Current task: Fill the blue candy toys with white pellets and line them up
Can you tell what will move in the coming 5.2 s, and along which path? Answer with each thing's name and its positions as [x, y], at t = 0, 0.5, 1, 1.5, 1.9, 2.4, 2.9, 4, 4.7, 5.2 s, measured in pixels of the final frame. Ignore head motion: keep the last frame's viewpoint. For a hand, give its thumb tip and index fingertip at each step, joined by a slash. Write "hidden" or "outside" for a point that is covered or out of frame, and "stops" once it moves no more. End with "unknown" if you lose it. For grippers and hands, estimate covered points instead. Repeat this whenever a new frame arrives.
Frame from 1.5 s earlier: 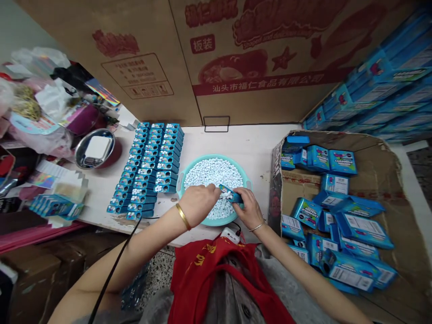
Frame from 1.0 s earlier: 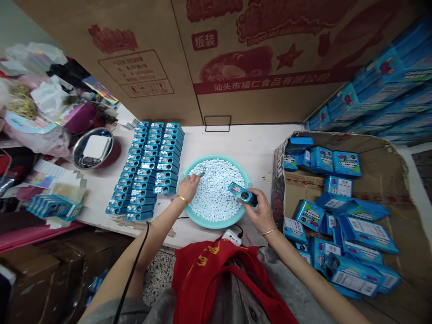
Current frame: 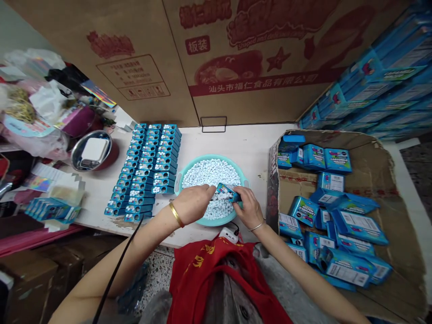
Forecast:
metal scoop: [217, 194] [196, 193] [219, 195] [219, 193] [220, 190] [217, 195] [217, 195] [225, 196] [159, 197] [190, 209]
blue candy toy: [228, 193] [239, 190] [248, 187] [231, 192] [232, 193] [248, 187] [232, 192] [236, 205] [156, 203] [161, 197]
blue candy toy: [304, 211] [304, 211] [304, 211] [304, 211] [304, 211] [304, 211] [304, 211] [304, 211] [306, 214] [312, 187]
left hand: [207, 199]/[212, 196] [189, 195]/[193, 195] [217, 200]/[220, 194] [208, 198]/[213, 192] [206, 194]/[208, 194] [217, 197]/[219, 193] [206, 201]/[210, 196] [222, 208]/[219, 200] [156, 207]/[155, 201] [184, 215]/[186, 211]
right hand: [235, 201]/[231, 190] [243, 198]/[243, 187] [249, 195]/[254, 186] [238, 200]/[234, 188] [237, 201]/[235, 190] [249, 195]/[255, 186] [238, 200]/[236, 190] [243, 207]/[244, 195] [294, 202]/[296, 206] [307, 185]/[313, 183]

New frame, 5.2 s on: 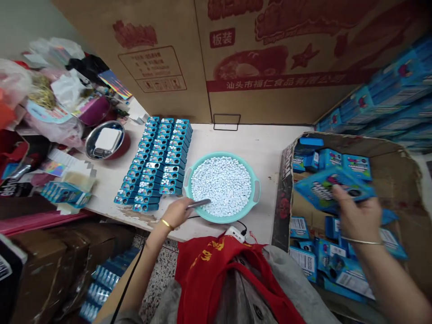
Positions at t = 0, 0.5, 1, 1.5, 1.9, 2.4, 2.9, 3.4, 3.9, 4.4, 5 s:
metal scoop: [198, 203] [225, 185] [225, 188] [235, 190] [222, 182] [224, 186] [227, 186] [226, 177] [225, 184] [226, 187] [221, 178]
blue candy toy: [332, 189] [266, 200] [251, 191] [242, 192] [241, 190] [260, 186] [244, 187] [242, 188] [259, 185] [248, 188] [244, 187]
left hand: [192, 208]/[194, 205] [229, 195]/[229, 191] [218, 194]/[219, 187] [225, 192]/[227, 193] [208, 186]/[210, 185] [224, 189]/[226, 185] [217, 190]/[220, 185] [214, 180]/[215, 180] [221, 190]/[225, 186] [219, 192]/[221, 187] [209, 185]/[210, 184]
right hand: [326, 187]/[332, 186] [267, 202]/[269, 195] [254, 200]/[253, 188] [246, 200]/[243, 188] [247, 199]/[244, 188] [259, 195]/[264, 185] [249, 196]/[248, 184] [248, 198]/[245, 185] [259, 194]/[262, 184] [253, 197]/[251, 185] [250, 197]/[248, 185]

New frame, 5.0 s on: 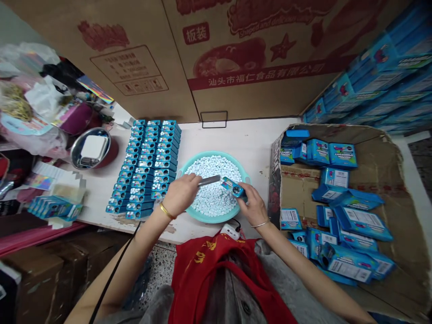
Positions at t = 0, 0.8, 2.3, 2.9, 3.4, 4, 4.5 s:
metal scoop: [209, 180] [213, 190] [149, 205] [168, 204] [168, 187] [177, 180] [252, 235]
open cardboard box of blue toys: [346, 207] [346, 207] [346, 207] [346, 207] [346, 207] [346, 207] [358, 222]
blue candy toy: [233, 187] [242, 186] [155, 212] [159, 203] stops
left hand: [198, 188]/[199, 187] [207, 198]/[209, 191] [155, 217]/[152, 211] [173, 214]/[170, 211] [186, 195]/[182, 189] [182, 188]/[177, 184] [243, 242]/[244, 235]
right hand: [240, 196]/[237, 184] [246, 194]/[246, 182] [237, 201]/[240, 190] [243, 184]/[248, 181] [248, 186]/[248, 191] [259, 207]/[258, 207] [277, 220]/[275, 217]

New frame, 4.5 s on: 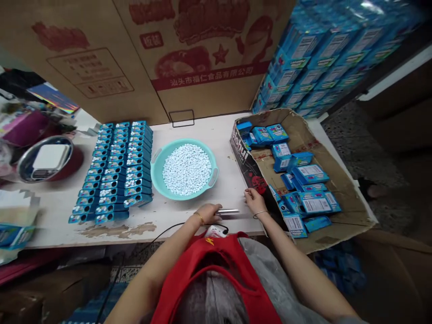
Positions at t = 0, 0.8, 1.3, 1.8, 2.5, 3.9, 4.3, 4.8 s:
metal scoop: [227, 212] [185, 167] [164, 177] [170, 176] [177, 173] [188, 167] [186, 161] [187, 157]
teal basket of white pellets: [184, 169] [185, 165] [181, 167] [189, 161] [184, 165] stops
blue candy toy: [244, 128] [244, 128] [244, 128] [244, 128] [241, 128] [218, 158] [203, 161] [201, 166]
left hand: [220, 219]/[221, 214] [192, 176]/[188, 178] [175, 185]/[169, 188] unknown
right hand: [245, 192]/[245, 192] [212, 185]/[212, 178] [214, 165]/[210, 163] [226, 154]/[222, 149] [243, 133]/[239, 128] [220, 165]/[224, 158] [210, 167]/[207, 159] [208, 170]/[204, 162]

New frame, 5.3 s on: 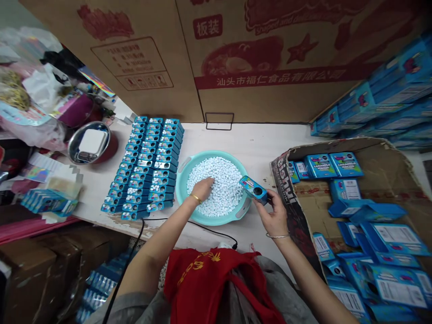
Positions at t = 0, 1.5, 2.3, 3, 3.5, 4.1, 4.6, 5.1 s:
metal scoop: [213, 179] [207, 191] [220, 196] [204, 188] [217, 191] [224, 197] [224, 197] [155, 220]
blue candy toy: [254, 189] [252, 188] [236, 194] [251, 192] [256, 190] [233, 199] [218, 210] [150, 229]
left hand: [209, 188]/[214, 184] [203, 195]/[207, 193] [206, 199]/[210, 196] [196, 191]/[201, 191] [209, 198]/[212, 191] [213, 199]/[214, 200] [213, 218]/[216, 199] [148, 234]/[151, 223]
right hand: [256, 201]/[262, 191] [256, 199]/[258, 189] [243, 204]/[240, 192] [256, 202]/[256, 190] [259, 201]/[262, 192] [240, 207]/[237, 195] [224, 217]/[224, 205] [244, 191]/[246, 191]

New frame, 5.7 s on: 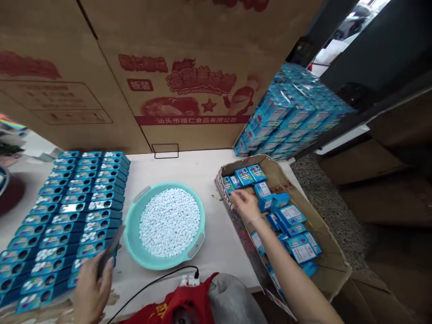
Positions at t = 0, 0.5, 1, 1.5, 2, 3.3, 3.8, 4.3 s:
metal scoop: [111, 249] [160, 217] [175, 220] [169, 229] hidden [174, 230] [159, 222] [179, 230]
blue candy toy: [244, 176] [242, 183] [238, 212] [197, 219] [185, 234] [187, 224] [195, 220] [205, 213]
left hand: [113, 263]/[109, 251] [153, 230]/[155, 223] [173, 230]/[178, 220] [159, 243]/[164, 233] [173, 247]/[172, 250] [162, 239]/[169, 231] [147, 231]/[152, 229] [174, 240]/[176, 232]
right hand: [233, 195]/[232, 195] [226, 188]/[237, 184] [241, 210]/[238, 206] [202, 226]/[199, 217] [190, 241]/[185, 229] [196, 232]/[189, 220] [200, 228]/[198, 216] [207, 222]/[210, 212]

